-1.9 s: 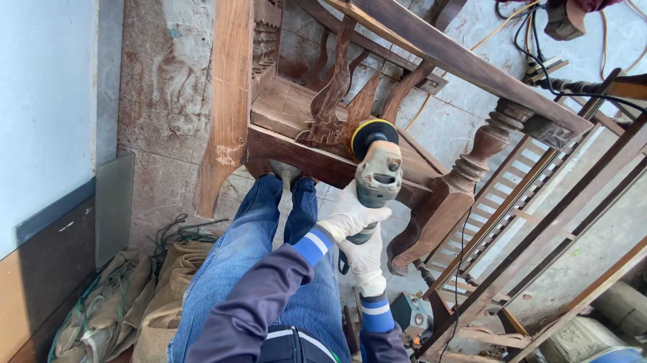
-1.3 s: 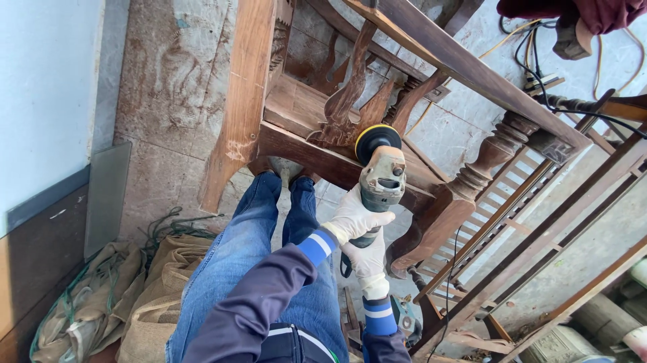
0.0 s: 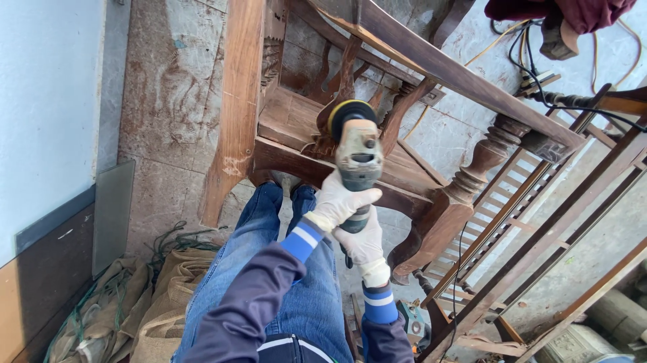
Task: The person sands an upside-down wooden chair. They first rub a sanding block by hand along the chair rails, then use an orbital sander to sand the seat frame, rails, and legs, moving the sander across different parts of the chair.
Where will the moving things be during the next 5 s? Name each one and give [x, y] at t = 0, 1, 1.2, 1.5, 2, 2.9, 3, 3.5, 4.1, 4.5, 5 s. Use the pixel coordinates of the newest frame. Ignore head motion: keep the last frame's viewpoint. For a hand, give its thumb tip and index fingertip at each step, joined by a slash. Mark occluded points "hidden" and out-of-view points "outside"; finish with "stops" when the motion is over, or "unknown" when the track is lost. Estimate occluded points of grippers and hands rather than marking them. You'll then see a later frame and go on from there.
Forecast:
orbital sander with yellow and black pad: [359, 158] [351, 139] [362, 125] [329, 155] [344, 163] [402, 155] [414, 151] [428, 147] [409, 151] [393, 162] [436, 137]
left hand: [378, 194]/[368, 177] [372, 171]/[361, 153] [381, 160]/[369, 141] [353, 184]/[344, 171] [357, 196]/[350, 171] [418, 191]/[408, 170] [433, 185]/[420, 165] [454, 178]/[440, 162] [437, 179]/[423, 164] [427, 186]/[415, 177] [466, 167]/[447, 149]
right hand: [332, 225]/[353, 202] [331, 209]/[350, 188] [335, 200]/[355, 178] [317, 221]/[336, 202] [315, 228]/[336, 205] [370, 221]/[390, 198] [385, 220]/[403, 198] [410, 217]/[426, 194] [400, 220]/[414, 197] [400, 229]/[412, 203] [422, 211]/[437, 186]

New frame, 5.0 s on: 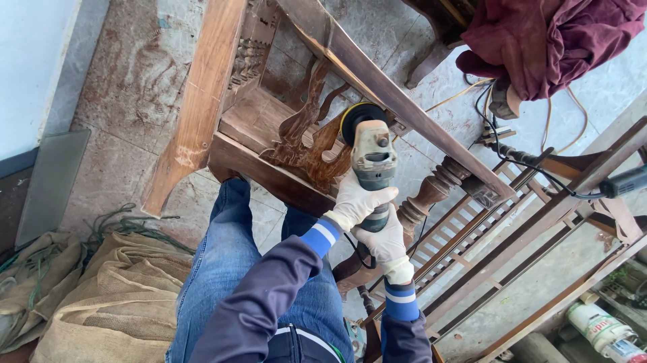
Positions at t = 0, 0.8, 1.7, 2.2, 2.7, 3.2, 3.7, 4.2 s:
orbital sander with yellow and black pad: [373, 159] [326, 190] [298, 180] [320, 197] [323, 198] [312, 195] [313, 163] [284, 154]
left hand: [393, 191]/[382, 172] [346, 218]/[339, 204] [305, 215]/[303, 193] [323, 231]/[321, 206] [326, 232]/[324, 205] [316, 229]/[313, 203] [320, 198]/[318, 178] [300, 187]/[295, 171]
right hand: [351, 227]/[370, 206] [312, 250]/[331, 231] [257, 231]/[285, 216] [273, 240]/[302, 223] [276, 243]/[303, 226] [267, 242]/[296, 222] [271, 220]/[297, 205] [260, 218]/[282, 202]

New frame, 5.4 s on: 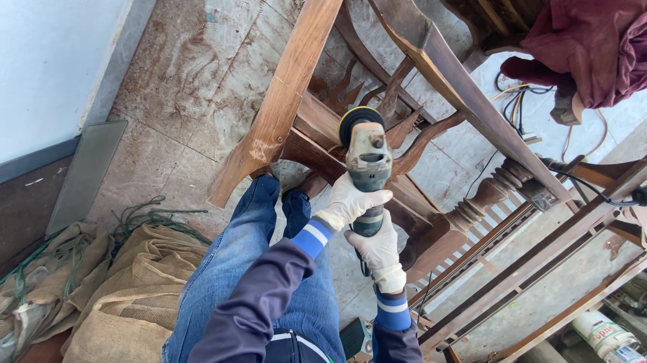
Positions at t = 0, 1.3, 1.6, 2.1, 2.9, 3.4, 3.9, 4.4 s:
orbital sander with yellow and black pad: [368, 161] [362, 177] [393, 187] [363, 184] [356, 176] [413, 204] [373, 170] [392, 168]
left hand: [388, 194]/[380, 178] [379, 213]/[369, 192] [400, 223]/[391, 195] [378, 218]/[366, 198] [377, 212]/[369, 200] [423, 239]/[407, 211] [396, 205]/[387, 192] [412, 205]/[399, 192]
right hand: [347, 231]/[367, 213] [332, 235]/[353, 218] [347, 238]/[369, 220] [331, 241]/[350, 226] [336, 238]/[356, 219] [367, 251]/[387, 232] [358, 235]/[376, 213] [366, 233]/[384, 214]

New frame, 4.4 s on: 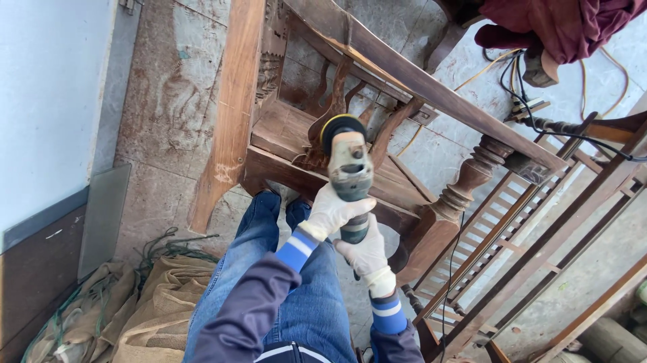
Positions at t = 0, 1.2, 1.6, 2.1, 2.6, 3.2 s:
orbital sander with yellow and black pad: [350, 169] [355, 188] [393, 221] [357, 225] [361, 195] [404, 212]
left hand: [372, 204]/[362, 192] [372, 224]/[361, 203] [395, 268]/[380, 240] [360, 269]/[354, 239] [369, 235]/[361, 209] [407, 252]/[394, 225]
right hand: [335, 239]/[353, 217] [328, 251]/[350, 228] [346, 273]/[370, 252] [313, 274]/[339, 255] [329, 249]/[352, 232] [358, 256]/[380, 239]

